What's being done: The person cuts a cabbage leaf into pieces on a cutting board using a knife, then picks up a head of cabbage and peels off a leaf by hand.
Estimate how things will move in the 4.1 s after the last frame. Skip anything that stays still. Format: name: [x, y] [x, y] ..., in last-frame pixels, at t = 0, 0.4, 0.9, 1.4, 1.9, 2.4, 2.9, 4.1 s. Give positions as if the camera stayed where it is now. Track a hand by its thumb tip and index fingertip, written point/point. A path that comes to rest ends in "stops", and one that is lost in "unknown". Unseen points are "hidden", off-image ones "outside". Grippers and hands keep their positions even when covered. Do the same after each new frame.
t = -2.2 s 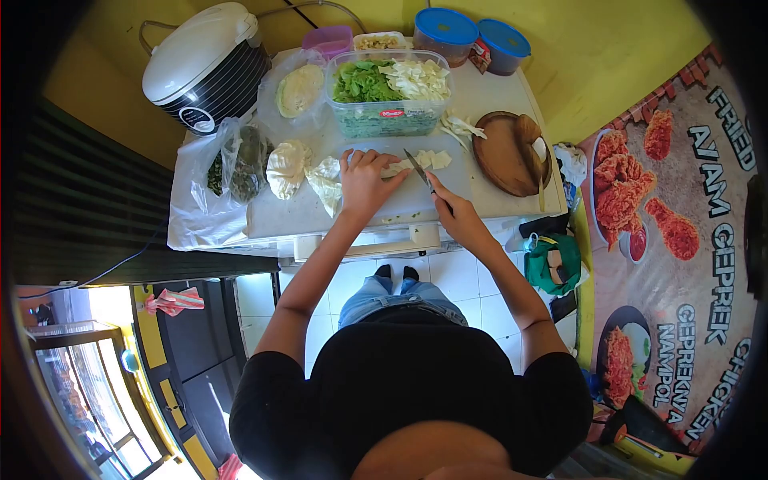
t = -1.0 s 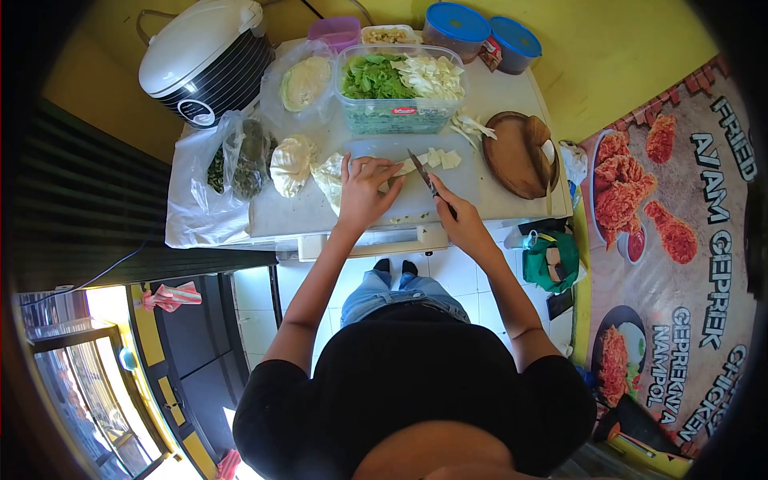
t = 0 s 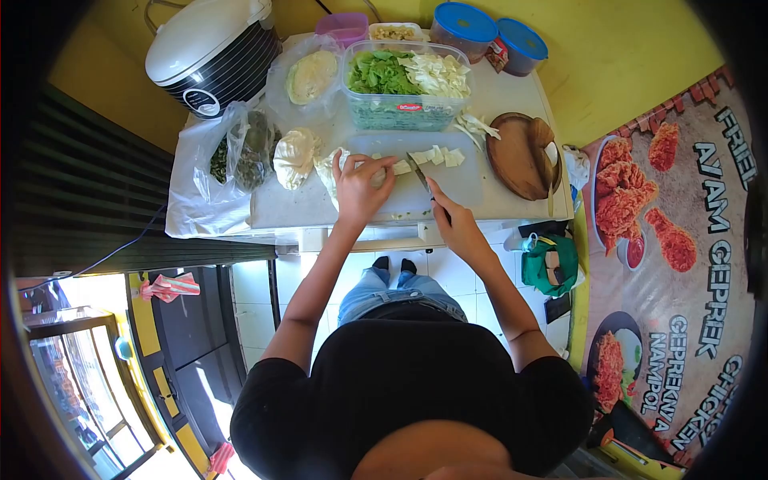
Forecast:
black-handled kitchen knife: [428, 187] [414, 185] [418, 196] [420, 182] [405, 180] [404, 179] [403, 180] [414, 194]
cabbage leaf piece: [330, 191] [330, 191] [330, 191] [369, 175] [377, 168] [382, 167] [381, 169] [390, 173]
left hand: [391, 172]/[392, 162] [390, 170]/[387, 145] [390, 169]/[389, 151] [368, 195]/[370, 181] [386, 189]/[389, 171] [380, 187]/[381, 173] [380, 186]/[380, 173] [388, 184]/[383, 179]
right hand: [433, 209]/[429, 177] [423, 213]/[419, 179] [428, 224]/[425, 191] [424, 204]/[418, 175] [413, 200]/[406, 167] [412, 198]/[401, 169] [413, 206]/[402, 173] [422, 221]/[416, 190]

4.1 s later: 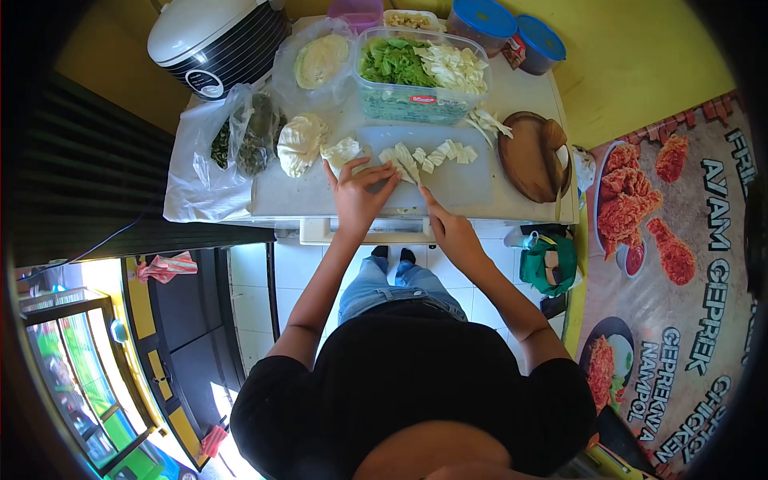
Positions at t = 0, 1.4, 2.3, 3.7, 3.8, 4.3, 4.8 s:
black-handled kitchen knife: [422, 188] [413, 177] [448, 180] [440, 181] [436, 176] [437, 177] [418, 174]
cabbage leaf piece: [397, 164] [393, 163] [414, 169] [398, 156] [397, 157] [394, 157] [389, 162]
left hand: [396, 177]/[391, 171] [395, 182]/[393, 174] [407, 172]/[412, 161] [388, 164]/[383, 156] stops
right hand: [428, 217]/[424, 184] [420, 200]/[411, 170] [451, 197]/[449, 170] [447, 202]/[439, 172] [443, 194]/[436, 163] [445, 198]/[437, 169] [426, 195]/[419, 165]

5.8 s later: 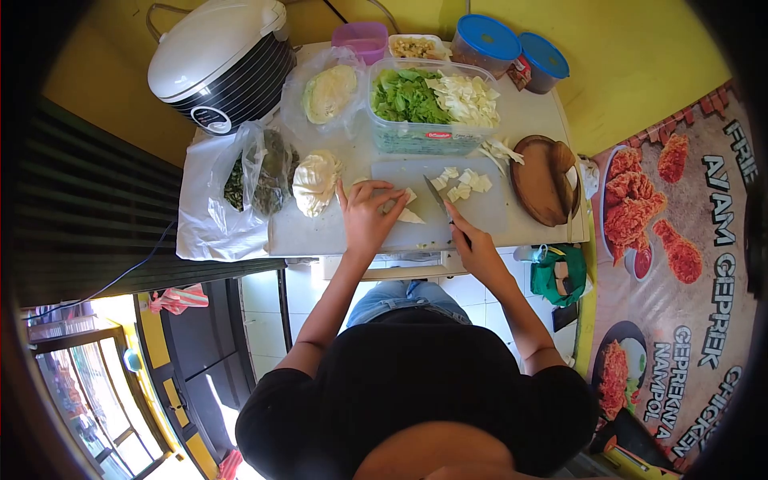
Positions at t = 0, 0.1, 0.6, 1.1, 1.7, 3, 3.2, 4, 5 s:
black-handled kitchen knife: [446, 209] [457, 208] [440, 215] [446, 225] [441, 215] [427, 220] [429, 221] [472, 229] [505, 198]
cabbage leaf piece: [406, 198] [407, 197] [402, 214] [422, 206] [426, 205] [419, 208] [419, 208] [423, 214] hidden
chopped cabbage pieces: [463, 182] [467, 182] [464, 181] [464, 181] [464, 181] [464, 181] [464, 181] [464, 181] [465, 199]
left hand: [403, 200]/[399, 195] [404, 199]/[400, 194] [395, 197]/[396, 186] [420, 218]/[417, 213] [418, 219]/[413, 210] [408, 223]/[403, 217] [407, 221]/[402, 216] [412, 220]/[404, 198] [473, 214]/[468, 199]
right hand: [452, 231]/[449, 201] [459, 232]/[456, 203] [446, 237]/[441, 207] [451, 245]/[447, 216] [450, 243]/[444, 212] [438, 250]/[430, 223] [440, 250]/[434, 220] [474, 249]/[468, 220] [506, 219]/[504, 193]

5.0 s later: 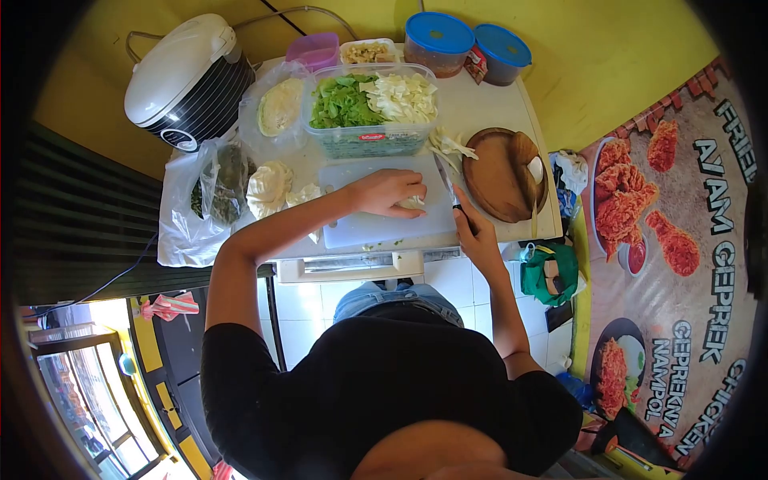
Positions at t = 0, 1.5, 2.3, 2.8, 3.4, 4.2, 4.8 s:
black-handled kitchen knife: [454, 196] [439, 183] [440, 186] [435, 193] [424, 196] [419, 204] [400, 212]
cabbage leaf piece: [305, 196] [305, 196] [305, 196] [305, 196] [305, 196] [374, 199] [380, 199]
chopped cabbage pieces: [413, 199] [405, 97] [405, 97] [405, 97] hidden hidden hidden
left hand: [419, 214]/[415, 199] [401, 124]/[416, 115] [394, 113]/[406, 102] [401, 96]/[409, 83] [299, 207]/[297, 191] [370, 200]/[365, 184] [369, 216]/[373, 204]
right hand: [455, 217]/[452, 190] [442, 203]/[438, 178] [443, 203]/[439, 176] [440, 212]/[436, 186] [425, 217]/[420, 192] [424, 224]/[420, 197] [408, 231]/[400, 204]

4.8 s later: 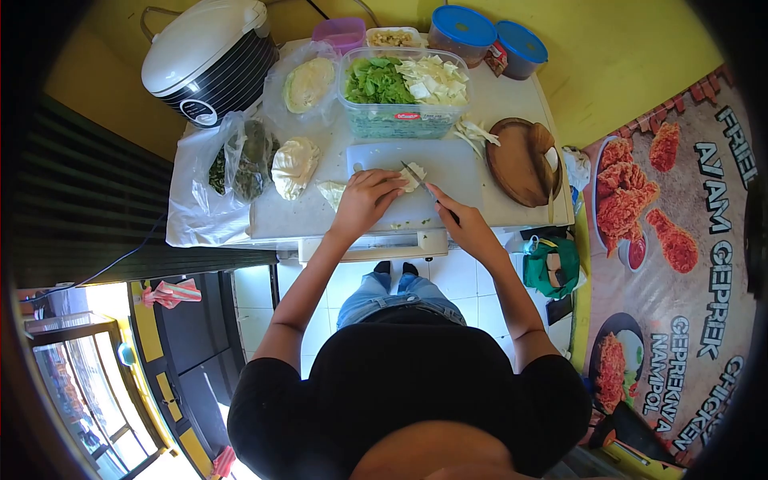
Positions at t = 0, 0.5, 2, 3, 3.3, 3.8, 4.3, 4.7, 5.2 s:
black-handled kitchen knife: [430, 191] [424, 188] [466, 209] [444, 193] [457, 206] [419, 204] [409, 197] [420, 218] [443, 203]
cabbage leaf piece: [409, 178] [409, 176] [411, 180] [414, 179] [399, 189] [394, 187] [390, 185] [390, 185] [415, 184]
left hand: [398, 194]/[403, 182] [401, 196]/[404, 185] [420, 179]/[424, 168] [420, 189]/[426, 178] [407, 175]/[411, 159] [386, 201]/[390, 192] [387, 198]/[386, 190] [386, 198]/[384, 190] [406, 203]/[409, 186]
right hand: [438, 209]/[430, 183] [435, 213]/[426, 186] [470, 225]/[468, 198] [448, 219]/[447, 188] [464, 223]/[459, 195] [425, 223]/[418, 192] [414, 223]/[410, 190] [432, 246]/[426, 212] [449, 226]/[445, 197]

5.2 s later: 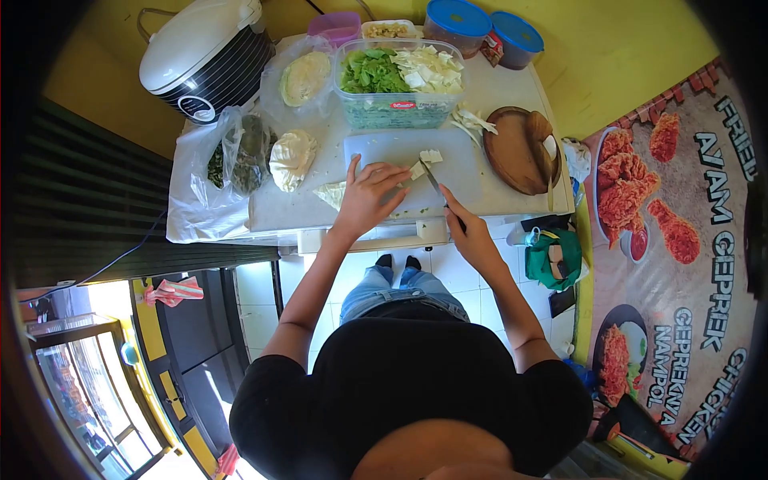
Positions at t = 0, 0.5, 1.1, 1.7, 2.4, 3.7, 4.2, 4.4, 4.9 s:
black-handled kitchen knife: [442, 192] [434, 186] [443, 192] [426, 190] [407, 185] [410, 200] [474, 177] [476, 173] [470, 164]
cabbage leaf piece: [413, 173] [415, 171] [388, 178] [394, 175] [392, 175] [385, 179] hidden hidden hidden
left hand: [404, 192]/[407, 175] [405, 194]/[412, 178] [393, 186]/[399, 169] [389, 181]/[385, 179] [384, 188]/[381, 181] [380, 187]/[377, 184] [414, 169]/[406, 154] [437, 179]/[442, 151] [443, 181]/[424, 177]
right hand: [447, 214]/[443, 185] [443, 209]/[435, 180] [449, 213]/[442, 186] [428, 206]/[423, 179] [411, 212]/[408, 179] [422, 225]/[414, 195] [474, 197]/[473, 171] [479, 194]/[477, 168] [473, 183]/[470, 159]

